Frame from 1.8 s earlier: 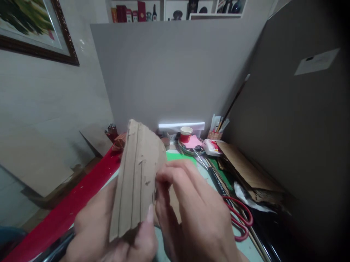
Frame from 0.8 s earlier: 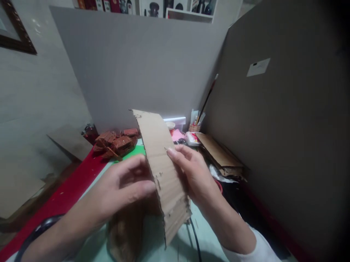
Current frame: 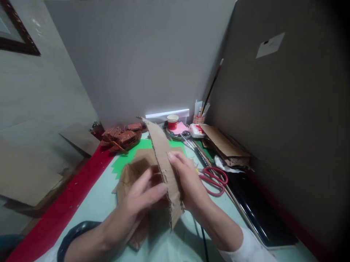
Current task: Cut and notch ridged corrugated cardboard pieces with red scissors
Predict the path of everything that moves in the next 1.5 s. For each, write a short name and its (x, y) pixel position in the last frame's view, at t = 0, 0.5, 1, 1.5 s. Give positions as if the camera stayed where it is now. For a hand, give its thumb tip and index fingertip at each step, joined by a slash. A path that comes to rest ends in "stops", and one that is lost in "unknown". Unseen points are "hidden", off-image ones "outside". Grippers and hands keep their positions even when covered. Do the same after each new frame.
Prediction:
ridged corrugated cardboard strip: (165, 169) (151, 157) (151, 150) (157, 157)
left hand: (170, 177)/(172, 159) (155, 165)/(157, 147) (159, 164)/(161, 146) (160, 166)/(163, 152)
right hand: (167, 152)/(165, 157) (162, 162)/(165, 167) (157, 174)/(166, 180) (160, 176)/(167, 182)

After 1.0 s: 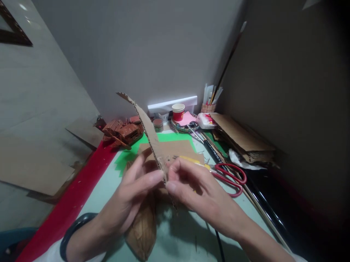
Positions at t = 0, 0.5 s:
ridged corrugated cardboard strip: (155, 149) (162, 158)

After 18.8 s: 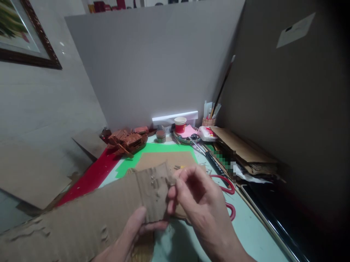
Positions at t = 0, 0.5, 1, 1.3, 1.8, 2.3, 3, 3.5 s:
ridged corrugated cardboard strip: (90, 222) (108, 232) (127, 243) (132, 248) (134, 249) (136, 250) (138, 244) (127, 238)
right hand: (175, 175)/(181, 187) (176, 177)/(177, 183) (166, 181)/(170, 195) (164, 191)/(164, 186) (157, 208)/(150, 201) (160, 204)/(155, 212) (171, 183)/(171, 192) (157, 197)/(162, 194)

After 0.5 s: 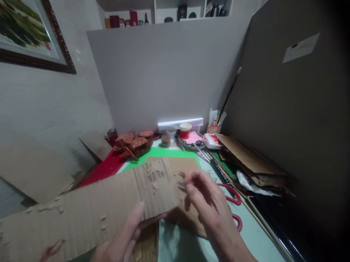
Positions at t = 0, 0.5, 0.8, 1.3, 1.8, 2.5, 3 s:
ridged corrugated cardboard strip: (118, 232) (135, 245) (139, 251) (142, 253) (143, 254) (146, 248) (135, 240)
right hand: (184, 183)/(183, 189) (174, 187)/(177, 200) (171, 197)/(171, 191) (163, 213)/(158, 205) (166, 209)/(162, 217) (178, 189)/(178, 198) (165, 201)/(169, 199)

